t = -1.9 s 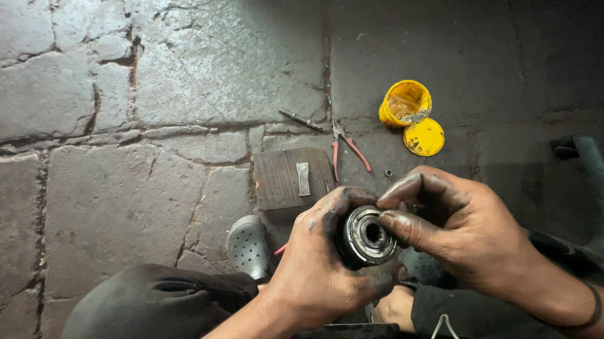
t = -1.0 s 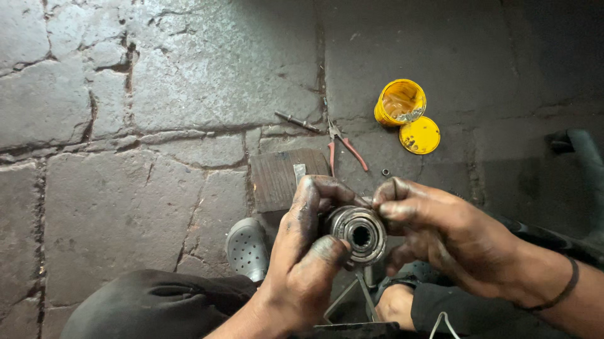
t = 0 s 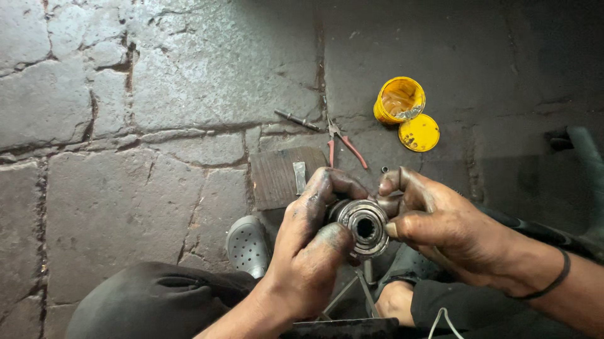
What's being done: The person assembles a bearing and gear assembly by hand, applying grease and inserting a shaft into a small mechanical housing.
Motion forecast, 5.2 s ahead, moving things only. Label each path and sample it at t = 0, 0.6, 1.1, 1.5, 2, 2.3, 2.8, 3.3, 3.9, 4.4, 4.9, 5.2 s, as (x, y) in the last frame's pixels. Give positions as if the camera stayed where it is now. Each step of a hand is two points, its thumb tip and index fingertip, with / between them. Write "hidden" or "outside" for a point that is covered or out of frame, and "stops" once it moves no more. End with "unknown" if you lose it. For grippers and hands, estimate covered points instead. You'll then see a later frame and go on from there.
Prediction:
round metal gear housing with bearing: (361, 229) (364, 206) (361, 207) (351, 205) (355, 207) (362, 211) (358, 201) (362, 204) (396, 187) (387, 139) (355, 138) (343, 152)
left hand: (347, 233)/(359, 204) (356, 233)/(367, 188) (351, 217)/(367, 182) (343, 221)/(361, 183) (352, 222)/(363, 186) (351, 208)/(371, 186) (343, 195)/(363, 180) (345, 195)/(366, 178) (378, 188)/(375, 156) (359, 138)/(364, 123) (322, 146)/(326, 109) (310, 142)/(328, 118)
right hand: (392, 226)/(377, 193) (399, 208)/(380, 185) (392, 212)/(377, 189) (385, 219)/(370, 191) (380, 214)/(367, 185) (380, 199)/(373, 184) (376, 197)/(372, 183) (392, 211)/(350, 190) (418, 200)/(384, 169) (406, 164)/(377, 122) (389, 149)/(345, 122) (362, 151)/(323, 120)

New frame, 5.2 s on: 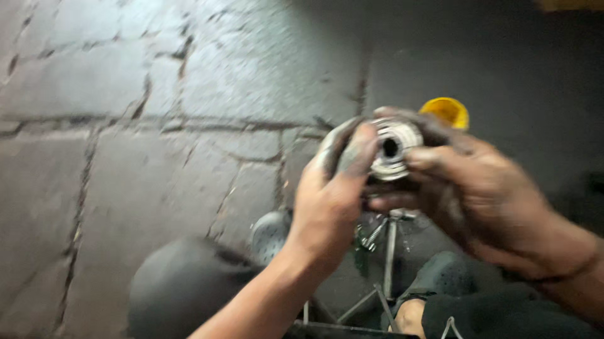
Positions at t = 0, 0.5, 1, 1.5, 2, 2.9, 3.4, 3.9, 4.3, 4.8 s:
round metal gear housing with bearing: (391, 149) (357, 130) (386, 127) (408, 158) (394, 159) (384, 162) (382, 167) (384, 168) (390, 155) (386, 161)
left hand: (366, 133)/(379, 118) (365, 119)/(356, 103) (348, 135)/(349, 123) (413, 143)/(409, 117) (403, 144)/(393, 120) (396, 140)/(387, 130) (388, 141)/(387, 135) (388, 136)/(390, 131) (409, 125)/(360, 96) (399, 96)/(384, 23)
right hand: (410, 149)/(373, 120) (407, 141)/(378, 100) (453, 119)/(411, 98) (441, 140)/(403, 120) (450, 119)/(389, 124) (418, 132)/(379, 137) (411, 145)/(379, 139) (412, 143)/(380, 140) (423, 132)/(383, 132) (425, 135)/(388, 131)

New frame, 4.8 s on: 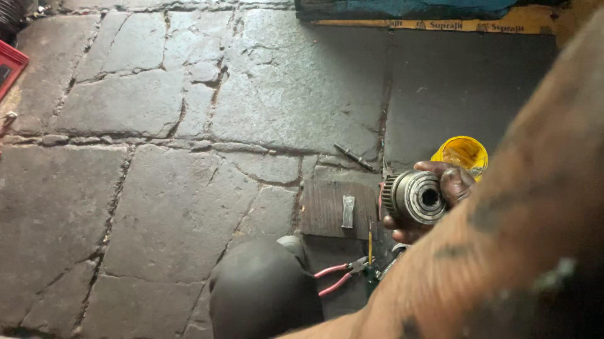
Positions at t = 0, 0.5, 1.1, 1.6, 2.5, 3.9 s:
round metal gear housing with bearing: (415, 197) (419, 200) (400, 191) (427, 187) (423, 178) (415, 175)
left hand: (447, 165)/(428, 87) (440, 197)/(413, 111) (505, 240)/(430, 124) (561, 196)/(450, 97) (426, 170)/(427, 159) (412, 190)/(401, 147)
right hand: (456, 176)/(418, 168) (461, 178)/(420, 171) (470, 181)/(430, 175) (477, 164)/(433, 160) (477, 159)/(425, 154) (444, 193)/(414, 152)

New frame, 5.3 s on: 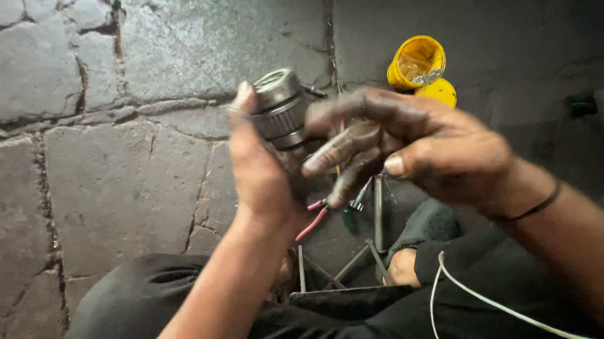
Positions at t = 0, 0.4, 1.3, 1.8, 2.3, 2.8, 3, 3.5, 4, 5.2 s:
round metal gear housing with bearing: (277, 108) (270, 117) (254, 120) (260, 131) (327, 142) (310, 135) (300, 133) (304, 132) (297, 132) (311, 141)
splined steel shaft with pinion gear: hidden hidden (353, 127) (499, 17) (483, 131) (457, 129) (423, 129) (489, 128) (426, 129) (446, 67)
left hand: (239, 97)/(307, 103) (220, 105)/(278, 97) (206, 73)/(271, 84) (251, 81)/(293, 105) (325, 103)/(334, 109) (310, 105)/(317, 108) (305, 102)/(308, 106) (309, 100)/(309, 105) (297, 94)/(307, 104) (311, 107)/(322, 112)
right hand: (392, 173)/(316, 109) (366, 145)/(362, 144) (350, 147)/(354, 115) (526, 19)/(460, 7) (468, 148)/(535, 47) (441, 148)/(481, 79) (429, 148)/(477, 90) (435, 141)/(496, 53) (435, 150)/(497, 90) (454, 72)/outside

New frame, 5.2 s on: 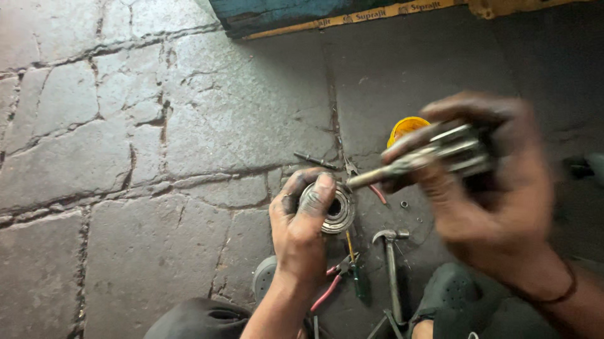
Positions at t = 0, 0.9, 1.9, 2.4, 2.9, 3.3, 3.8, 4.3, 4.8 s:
round metal gear housing with bearing: (328, 207) (343, 220) (333, 206) (330, 206) (330, 207) (330, 204) (327, 205) (317, 203) (321, 205)
splined steel shaft with pinion gear: (420, 162) (419, 171) (396, 200) (432, 192) (407, 196) (414, 205) (423, 193) (392, 197) (393, 188)
left hand: (328, 181)/(337, 184) (314, 180)/(348, 188) (318, 176)/(339, 187) (325, 180)/(333, 194) (324, 179)/(330, 191) (320, 177)/(328, 188) (320, 178)/(326, 186) (313, 174)/(323, 181) (316, 175)/(326, 180)
right hand: (426, 165)/(448, 115) (422, 180)/(442, 122) (399, 208)/(420, 151) (406, 194)/(426, 135) (386, 198)/(409, 146) (396, 208)/(417, 165) (398, 201)/(430, 153) (399, 202)/(425, 164) (396, 179)/(422, 130)

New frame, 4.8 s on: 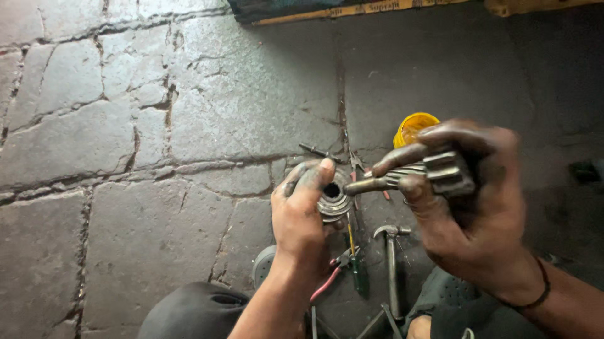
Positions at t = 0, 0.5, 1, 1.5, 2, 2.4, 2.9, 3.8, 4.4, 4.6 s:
round metal gear housing with bearing: (329, 194) (336, 191) (337, 189) (335, 189) (355, 189) (356, 198) (350, 197) (355, 200) (348, 195) (350, 198)
splined steel shaft with pinion gear: (410, 178) (431, 192) (431, 198) (408, 188) (447, 144) (449, 153) (418, 182) (458, 178) (406, 184) (446, 168)
left hand: (326, 164)/(335, 170) (326, 159)/(338, 167) (327, 157)/(336, 159) (321, 156)/(336, 169) (348, 182)/(354, 183) (376, 212)/(365, 188) (370, 207)/(364, 197) (368, 209)/(368, 202) (369, 209)/(366, 192) (370, 207)/(364, 194)
right hand: (414, 169)/(445, 119) (418, 193)/(454, 142) (396, 199)/(415, 157) (393, 197)/(422, 151) (450, 141)/(487, 88) (451, 154)/(482, 102) (428, 189)/(456, 151) (432, 188)/(463, 156) (426, 189)/(454, 150) (432, 174)/(468, 138)

